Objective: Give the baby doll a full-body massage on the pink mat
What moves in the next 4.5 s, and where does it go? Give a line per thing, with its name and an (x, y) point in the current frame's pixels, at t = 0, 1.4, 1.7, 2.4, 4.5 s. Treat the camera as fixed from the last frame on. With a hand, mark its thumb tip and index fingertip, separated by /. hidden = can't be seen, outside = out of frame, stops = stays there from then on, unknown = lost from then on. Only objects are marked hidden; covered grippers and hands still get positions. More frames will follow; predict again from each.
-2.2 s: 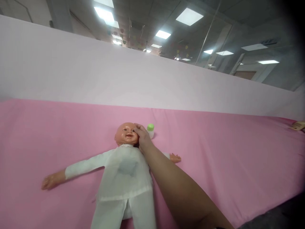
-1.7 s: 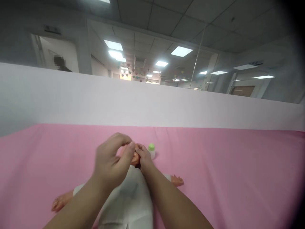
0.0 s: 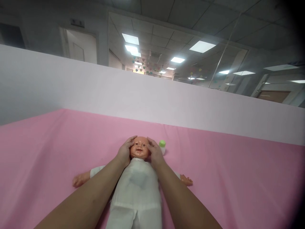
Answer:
left hand: (136, 142)/(136, 136) (138, 154)/(137, 142) (139, 151)/(137, 140) (137, 146)/(135, 140) (142, 149)/(140, 144)
right hand: (147, 144)/(147, 138) (144, 154)/(148, 142) (142, 153)/(150, 140) (148, 149)/(150, 141) (144, 152)/(147, 143)

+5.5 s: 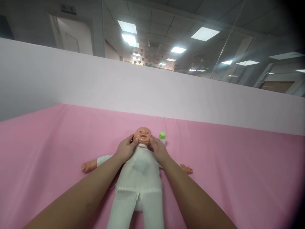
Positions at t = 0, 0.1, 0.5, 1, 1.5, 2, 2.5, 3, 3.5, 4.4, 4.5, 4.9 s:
right hand: (151, 139)/(148, 136) (147, 141)/(146, 136) (146, 141)/(148, 136) (152, 138)/(149, 136) (146, 142)/(148, 137) (147, 141)/(147, 140) (153, 138)/(150, 139) (161, 142)/(160, 130) (157, 144)/(160, 130) (111, 196)/(115, 155) (109, 201)/(116, 153) (119, 179)/(122, 148)

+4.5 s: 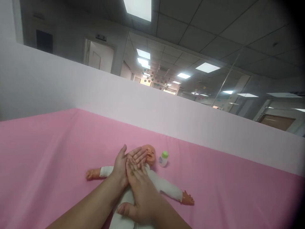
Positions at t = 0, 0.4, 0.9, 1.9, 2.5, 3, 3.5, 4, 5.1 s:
left hand: (128, 145)/(140, 147) (126, 143)/(138, 146) (133, 146)/(146, 149) (132, 145)/(147, 150) (128, 144)/(145, 148) (126, 142)/(144, 148) (132, 146)/(149, 150) (124, 143)/(141, 147) (138, 152)/(142, 156)
right hand: (116, 209)/(127, 163) (125, 190)/(131, 159) (120, 201)/(131, 159) (123, 192)/(132, 160) (121, 205)/(127, 165) (127, 188)/(133, 160) (118, 211)/(128, 164) (126, 188)/(130, 162) (140, 172)/(135, 172)

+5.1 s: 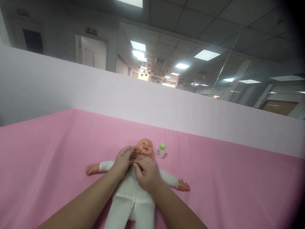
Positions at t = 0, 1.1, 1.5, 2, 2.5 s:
baby doll in white outfit: (137, 181) (138, 173) stops
left hand: (134, 146)/(138, 150) (132, 158)/(132, 159) (142, 208)/(154, 191) (138, 169)/(142, 157) (133, 158)/(132, 160)
right hand: (135, 165)/(131, 164) (140, 178)/(136, 164) (151, 160)/(147, 162) (147, 167)/(144, 158) (126, 228)/(116, 212)

